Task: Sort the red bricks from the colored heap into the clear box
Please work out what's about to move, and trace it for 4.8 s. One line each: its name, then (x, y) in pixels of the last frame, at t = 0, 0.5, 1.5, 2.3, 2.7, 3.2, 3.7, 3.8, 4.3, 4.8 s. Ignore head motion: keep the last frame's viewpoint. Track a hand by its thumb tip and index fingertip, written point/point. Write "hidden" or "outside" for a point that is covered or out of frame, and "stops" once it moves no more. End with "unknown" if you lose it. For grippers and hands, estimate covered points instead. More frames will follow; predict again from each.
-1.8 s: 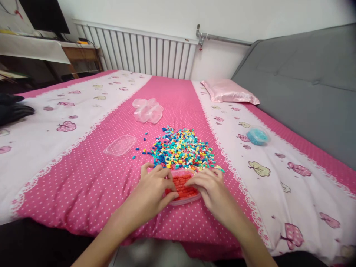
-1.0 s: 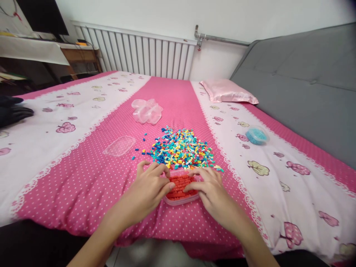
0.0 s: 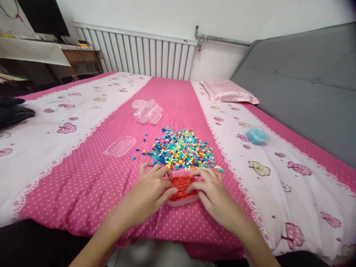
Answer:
left hand: (177, 188)/(173, 196) (176, 192)/(173, 198) (178, 192)/(175, 199) (175, 187)/(175, 193) (177, 189)/(176, 195) (176, 188)/(178, 193) (175, 184)/(178, 188) (175, 182)/(178, 185) (154, 157)/(158, 154) (151, 159)/(155, 154)
right hand: (201, 189)/(187, 196) (201, 190)/(189, 198) (199, 190)/(186, 196) (199, 187)/(184, 191) (199, 189)/(183, 195) (198, 188)/(181, 191) (198, 188)/(179, 189) (199, 183)/(181, 179) (215, 153)/(208, 147) (200, 150)/(194, 150)

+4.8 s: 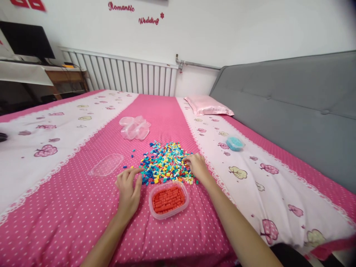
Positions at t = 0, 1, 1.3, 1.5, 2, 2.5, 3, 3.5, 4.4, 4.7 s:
left hand: (140, 176)/(144, 171) (174, 160)/(174, 159) stops
right hand: (187, 162)/(181, 163) (175, 160)/(173, 160) (176, 161)/(174, 158) (177, 160)/(175, 159) stops

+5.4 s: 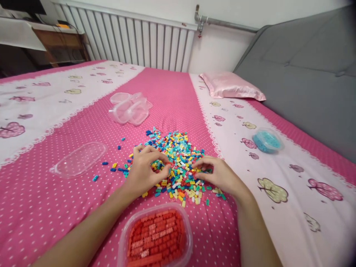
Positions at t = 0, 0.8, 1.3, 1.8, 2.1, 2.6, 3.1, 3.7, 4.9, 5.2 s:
small row of red bricks: (170, 165) (173, 168) (177, 172) (178, 172) (179, 171) (178, 171) stops
left hand: (168, 163)/(167, 165) (171, 167)/(173, 168) (176, 172)/(176, 172) (177, 173)/(177, 173) (177, 171)/(176, 172) (175, 171)/(176, 172) (176, 172)/(173, 174) (175, 169)/(176, 169) (176, 168)/(176, 167) (176, 169)/(175, 170)
right hand: (195, 173)/(193, 168) (192, 174)/(186, 165) (193, 170)/(186, 162) (185, 170)/(184, 162) (183, 170)/(184, 163) (180, 170)/(186, 163) (180, 169)/(186, 163) (179, 169)/(188, 165) stops

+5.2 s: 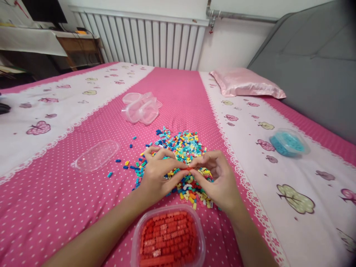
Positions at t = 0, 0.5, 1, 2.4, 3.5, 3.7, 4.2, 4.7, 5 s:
right hand: (192, 171)/(202, 164) (192, 169)/(205, 162) (192, 170)/(202, 162) (210, 167)/(210, 165) (210, 165)/(209, 166) (211, 163)/(209, 162) (194, 173)/(193, 165) (206, 162)/(202, 159) (211, 160)/(205, 159)

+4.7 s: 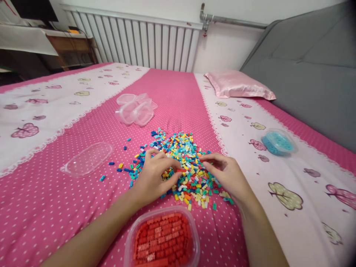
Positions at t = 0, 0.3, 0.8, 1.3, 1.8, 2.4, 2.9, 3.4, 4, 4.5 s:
right hand: (200, 163)/(196, 161) (205, 161)/(200, 160) (206, 162)/(200, 161) (204, 162)/(199, 160) (199, 162)/(197, 157) (188, 173)/(189, 169) (187, 172)/(189, 171) (187, 172)/(189, 172) (186, 172)/(187, 172) (185, 174)/(186, 174)

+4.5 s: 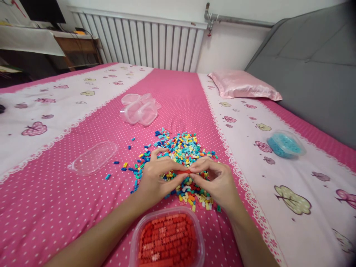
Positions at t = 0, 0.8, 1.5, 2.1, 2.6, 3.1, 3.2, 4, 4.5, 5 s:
small row of red bricks: (185, 172) (184, 173) (184, 174) (185, 171) (191, 180) outside outside outside outside outside
left hand: (188, 174)/(188, 174) (185, 172)/(187, 174) (185, 173)/(186, 175) (187, 172)/(185, 171) (180, 183)/(180, 168) outside outside outside outside outside
right hand: (191, 174)/(191, 174) (188, 173)/(188, 171) (188, 174)/(188, 172) (188, 173)/(188, 171) (199, 185)/(196, 182) (195, 254)/(189, 260) (195, 252)/(189, 258) (199, 249)/(190, 252) (190, 247)/(185, 253) (189, 249)/(183, 255)

